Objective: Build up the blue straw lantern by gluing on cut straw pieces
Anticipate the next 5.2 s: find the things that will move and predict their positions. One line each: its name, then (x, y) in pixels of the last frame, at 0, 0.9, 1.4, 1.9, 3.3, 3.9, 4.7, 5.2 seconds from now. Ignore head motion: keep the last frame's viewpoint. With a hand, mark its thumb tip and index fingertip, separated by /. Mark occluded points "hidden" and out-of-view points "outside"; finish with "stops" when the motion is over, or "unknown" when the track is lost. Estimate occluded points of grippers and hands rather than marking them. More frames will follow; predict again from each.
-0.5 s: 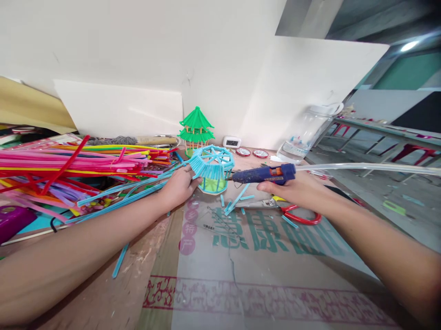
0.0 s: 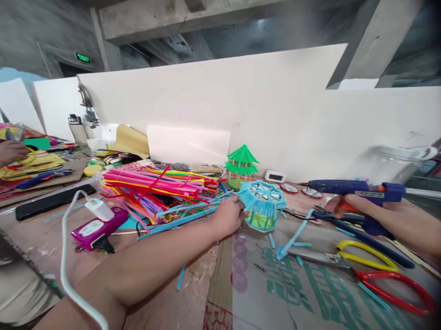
dark blue hot glue gun: (358, 192) (297, 186) (291, 190) (308, 212) (296, 207) (292, 189) (297, 191) (297, 191)
right hand: (340, 194)/(339, 208) (295, 191)/(296, 193) (303, 202)/(303, 199) (304, 257)/(291, 248) (302, 215)/(286, 202) (295, 196)/(293, 192) (310, 207)/(309, 205) (312, 246)/(309, 250)

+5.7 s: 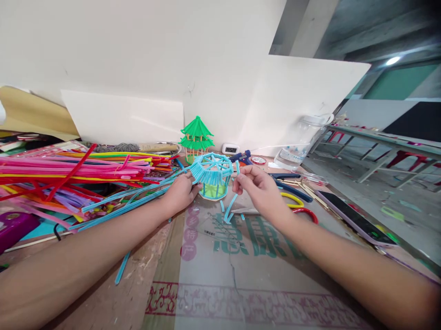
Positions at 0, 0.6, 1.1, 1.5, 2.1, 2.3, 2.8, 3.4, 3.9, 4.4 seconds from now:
short blue straw piece: (238, 170) (230, 181) (229, 179) (227, 180) (226, 180) (226, 181) (227, 179) (229, 179) stops
left hand: (202, 185)/(204, 185) (203, 185)/(204, 185) (203, 185)/(204, 185) (203, 185)/(204, 186) (204, 185)/(204, 185) (203, 185)/(205, 185) (203, 186)/(199, 189) (202, 186)/(197, 191) (201, 185)/(199, 188) (202, 186)/(200, 187)
right hand: (235, 174)/(240, 179) (232, 185)/(233, 192) (230, 185)/(232, 192) (227, 186)/(230, 194) (228, 183)/(229, 196) (227, 185)/(223, 198) (227, 184)/(226, 198) (234, 177)/(235, 196) (232, 183)/(229, 191) (230, 185)/(230, 192)

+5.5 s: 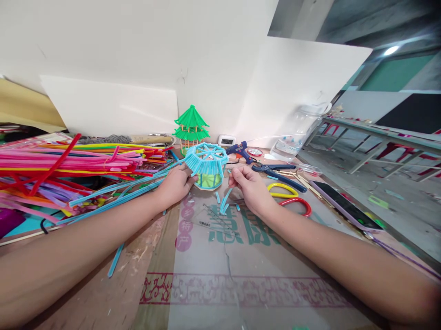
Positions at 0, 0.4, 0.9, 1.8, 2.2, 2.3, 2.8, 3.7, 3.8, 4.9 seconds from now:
blue straw lantern: (207, 165) (207, 165) (206, 166) (213, 166) (212, 166) (213, 166) (214, 166) stops
left hand: (197, 177)/(195, 179) (197, 177)/(194, 180) (194, 180)/(194, 180) (218, 160)/(223, 154) (219, 159)/(223, 158) (218, 158)/(223, 159) (217, 162)/(220, 163) (222, 163)/(219, 166) (222, 163)/(219, 167) (223, 166)/(218, 169)
right hand: (232, 168)/(232, 178) (228, 173)/(228, 177) (228, 174)/(227, 187) (227, 174)/(228, 187) (225, 177)/(225, 187) (225, 177)/(225, 187) (224, 178)/(224, 187) (222, 179)/(217, 190) (221, 180)/(218, 191) (218, 181)/(219, 193)

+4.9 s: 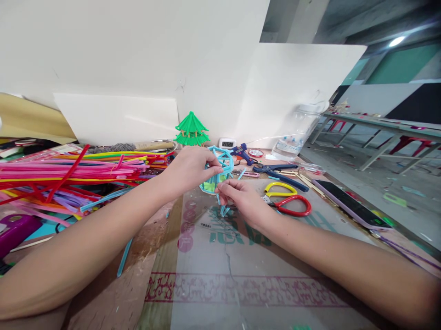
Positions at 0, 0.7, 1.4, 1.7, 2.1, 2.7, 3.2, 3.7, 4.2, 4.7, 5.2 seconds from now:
left hand: (221, 169)/(217, 172) (220, 165)/(215, 169) (198, 137)/(193, 146) (194, 136)/(191, 145) (210, 156)/(211, 159) (219, 169)/(214, 171) (223, 171)/(215, 174) (224, 170)/(215, 175) stops
right hand: (217, 184)/(218, 195) (221, 177)/(217, 194) (223, 177)/(221, 189) (222, 182)/(223, 189) (222, 183)/(222, 191) (225, 174)/(226, 184) (224, 177)/(223, 183) (224, 178)/(224, 186) (222, 180)/(222, 186) (224, 178)/(224, 187) (225, 177)/(224, 188)

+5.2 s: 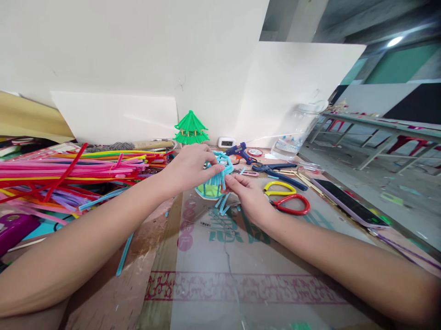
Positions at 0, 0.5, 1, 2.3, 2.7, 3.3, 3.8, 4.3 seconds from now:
left hand: (225, 167)/(215, 171) (225, 166)/(216, 170) (224, 166)/(216, 171) (223, 167)/(216, 170) (221, 156)/(214, 164) (200, 196)/(198, 187) (204, 187)/(200, 193) (201, 184)/(198, 190)
right hand: (225, 176)/(223, 187) (221, 182)/(221, 195) (226, 175)/(225, 196) (226, 187)/(227, 190) (239, 170)/(239, 179) (230, 175)/(226, 170) (230, 176)/(227, 174) (237, 180)/(234, 174)

